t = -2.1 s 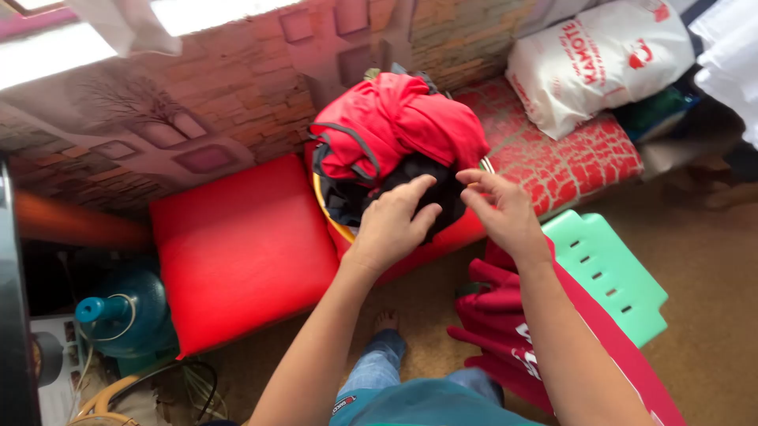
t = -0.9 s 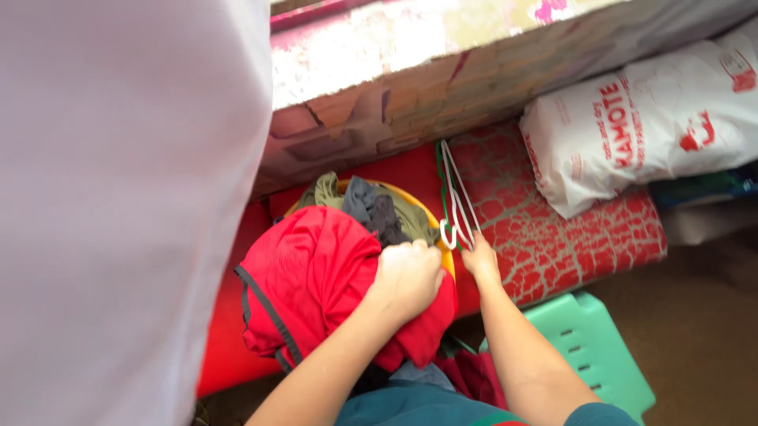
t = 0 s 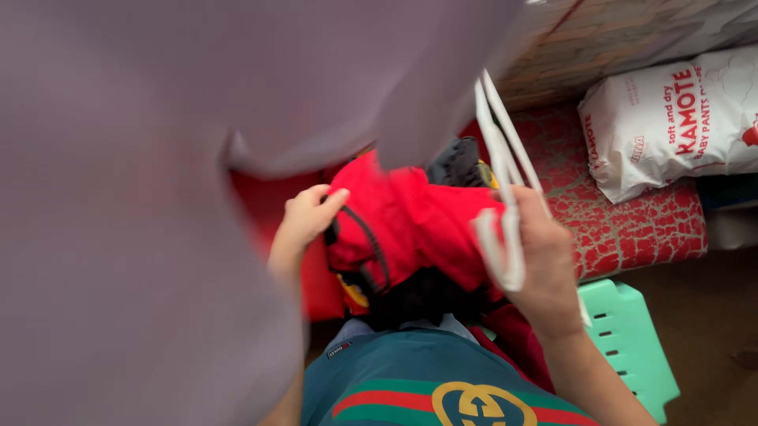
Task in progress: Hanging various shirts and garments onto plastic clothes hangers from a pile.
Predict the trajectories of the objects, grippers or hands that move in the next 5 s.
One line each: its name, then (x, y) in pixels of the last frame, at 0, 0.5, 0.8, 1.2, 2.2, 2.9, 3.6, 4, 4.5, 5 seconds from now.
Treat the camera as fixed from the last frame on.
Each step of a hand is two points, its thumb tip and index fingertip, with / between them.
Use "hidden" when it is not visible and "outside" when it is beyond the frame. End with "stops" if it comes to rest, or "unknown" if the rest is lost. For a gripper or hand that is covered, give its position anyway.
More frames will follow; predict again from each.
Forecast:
red tank top with black trim: (409, 225) (408, 276) (391, 400) (372, 402) (387, 378) (320, 357) (313, 386) (300, 378) (306, 389) (320, 398)
white plastic hanger: (512, 189) (450, 237) (478, 263) (524, 329) (501, 334) (436, 323) (395, 374) (374, 393) (382, 367) (377, 297)
left hand: (343, 193)/(332, 195) (397, 321)/(393, 265) (372, 364)/(390, 344) (272, 291)/(270, 278) (329, 309)/(335, 301) (222, 304)/(212, 287) (264, 271)/(271, 253) (275, 261)/(283, 249) (286, 285)/(296, 271) (281, 311)/(279, 306)
right hand: (493, 211)/(505, 195) (459, 257)/(456, 233) (504, 302)/(510, 308) (530, 358)/(538, 355) (529, 369)/(531, 382) (440, 337)/(448, 318) outside/(406, 410) outside (406, 400)/(397, 388) (480, 339)/(458, 326)

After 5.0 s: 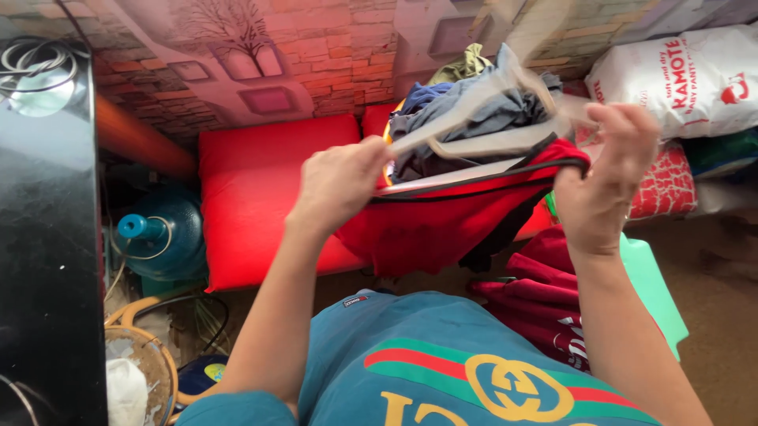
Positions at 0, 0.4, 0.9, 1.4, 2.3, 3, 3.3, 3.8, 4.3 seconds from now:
red tank top with black trim: (444, 219) (423, 215) (454, 228) (427, 209) (474, 220) (461, 221) (474, 216) (455, 223) (433, 198)
white plastic hanger: (491, 130) (424, 66) (533, 149) (542, 189) (540, 154) (478, 154) (503, 115) (520, 165) (576, 143)
left hand: (393, 156)/(383, 162) (352, 140)/(350, 152) (397, 181)/(393, 185) (314, 134)/(317, 116) (416, 208)/(441, 174) (401, 176)/(403, 190) (450, 148)/(458, 158) (443, 176)/(439, 180) (391, 135)/(380, 97)
right hand: (589, 155)/(594, 111) (550, 218)/(536, 184) (566, 199)/(555, 180) (595, 217)/(583, 217) (573, 171)/(568, 163) (555, 225)/(560, 180) (515, 235)/(508, 166) (536, 203)/(525, 195) (556, 194)/(551, 185)

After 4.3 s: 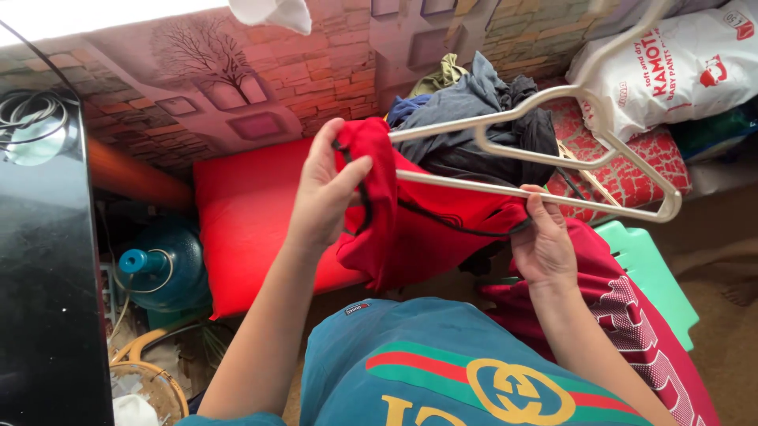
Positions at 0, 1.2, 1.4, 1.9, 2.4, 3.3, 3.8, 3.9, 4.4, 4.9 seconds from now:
red tank top with black trim: (415, 213) (432, 217) (424, 225) (436, 222) (425, 218) (503, 232) (543, 308) (561, 329) (745, 413) (661, 390)
white plastic hanger: (545, 148) (516, 134) (453, 153) (450, 165) (464, 187) (530, 187) (606, 284) (628, 313) outside (662, 359)
left hand: (365, 159)/(352, 122) (387, 183)/(394, 158) (344, 179)/(347, 164) (346, 175)/(341, 168) (331, 128)/(330, 140) (395, 166)/(385, 148) (447, 292)/(448, 284) (471, 312)/(476, 299) (617, 312)/(618, 299) (673, 306)/(682, 273)
right hand: (535, 197)/(531, 189) (511, 197)/(513, 173) (556, 209)/(544, 193) (567, 200)/(557, 183) (567, 205)/(563, 189) (602, 248)/(605, 241) (652, 368)/(642, 359) (679, 410)/(665, 398) outside (708, 392)/(711, 382)

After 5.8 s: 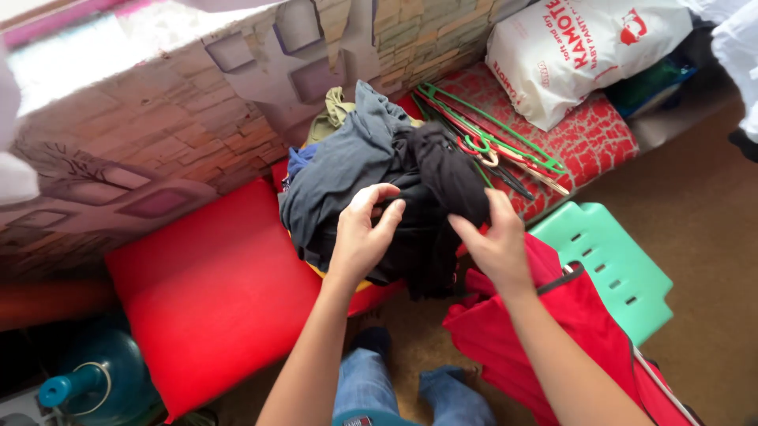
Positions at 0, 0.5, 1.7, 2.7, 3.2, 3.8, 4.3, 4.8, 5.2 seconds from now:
black shirt: (444, 189) (464, 259) (462, 347) (466, 313) (408, 290) (422, 275) (456, 291) (457, 298) (411, 306)
left hand: (400, 203)/(395, 189) (374, 216)/(361, 194) (473, 358)/(472, 306) (442, 292)/(475, 275) (353, 274)/(381, 266) (416, 236)/(439, 247) (434, 309)/(387, 221) (464, 362)/(470, 347) (339, 280)/(348, 264)
right hand: (453, 217)/(468, 192) (580, 282)/(580, 258) (517, 319)/(491, 282) (509, 321)/(507, 297) (492, 310)/(487, 297) (455, 322)/(450, 305) (514, 276)/(479, 264) (485, 290)/(475, 260) (544, 331)/(542, 332)

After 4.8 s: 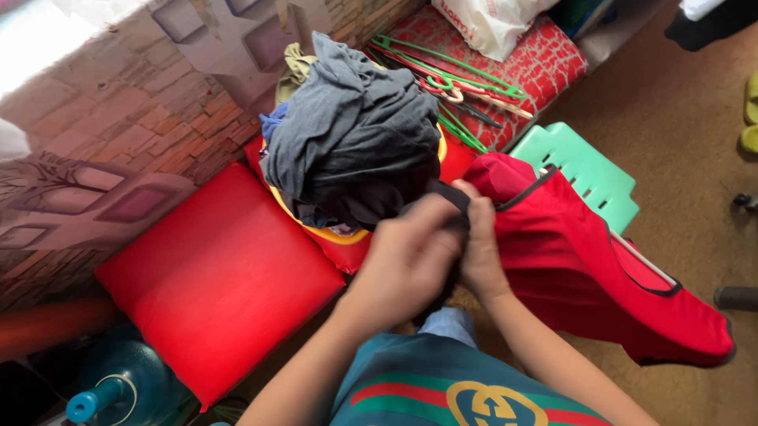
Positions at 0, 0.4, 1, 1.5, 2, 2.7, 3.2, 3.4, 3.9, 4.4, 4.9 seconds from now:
black shirt: (448, 219) (407, 240) (426, 233) (478, 166) (473, 104) (470, 112) (457, 191) (433, 210) (352, 238) (248, 267) (301, 281)
green plastic hanger: (448, 69) (448, 69) (448, 69) (448, 69) (448, 69) (479, 60) (472, 142) (466, 163) (475, 239) (420, 222) (415, 211)
left hand: (462, 238)/(465, 226) (335, 217)/(340, 201) (335, 254)/(357, 245) (429, 183)/(451, 135) (490, 139)/(499, 103) (483, 151)/(494, 119) (422, 185)/(429, 181) (383, 205)/(395, 178) (305, 192)/(306, 171) (326, 244)/(314, 208) (264, 249)/(242, 221)
right hand: (472, 203)/(458, 184) (531, 227)/(529, 227) (510, 229)/(511, 196) (525, 177)/(509, 157) (470, 91)/(467, 86) (489, 72)/(493, 34) (478, 191)/(476, 134) (474, 190)/(471, 155) (521, 249)/(510, 237) (456, 210)/(452, 200) (442, 199)/(435, 180)

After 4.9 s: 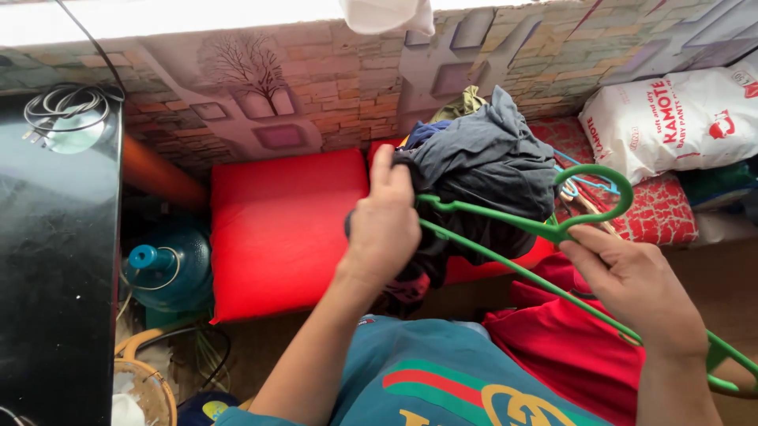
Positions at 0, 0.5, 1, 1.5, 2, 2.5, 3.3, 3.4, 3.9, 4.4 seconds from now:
black shirt: (415, 248) (334, 214) (376, 208) (413, 261) (408, 258) (464, 274) (460, 248) (448, 246) (456, 250) (454, 262)
green plastic hanger: (539, 248) (555, 259) (496, 247) (499, 249) (406, 226) (476, 251) (448, 200) (430, 203) (413, 206) (429, 224)
left hand: (403, 207)/(401, 176) (375, 196)/(369, 171) (490, 234)/(464, 222) (466, 226)/(439, 223) (369, 219)/(361, 217) (428, 239)/(424, 227) (401, 201)/(395, 189) (387, 200)/(380, 187) (362, 211)/(357, 204) (385, 219)/(385, 218)
right hand: (569, 251)/(568, 234) (590, 268)/(582, 252) (495, 240)/(489, 239) (488, 263)/(480, 243) (543, 268)/(539, 252) (545, 276)/(551, 255) (602, 225)/(622, 188) (604, 228)/(589, 201) (635, 242)/(646, 231) (597, 213)/(588, 211)

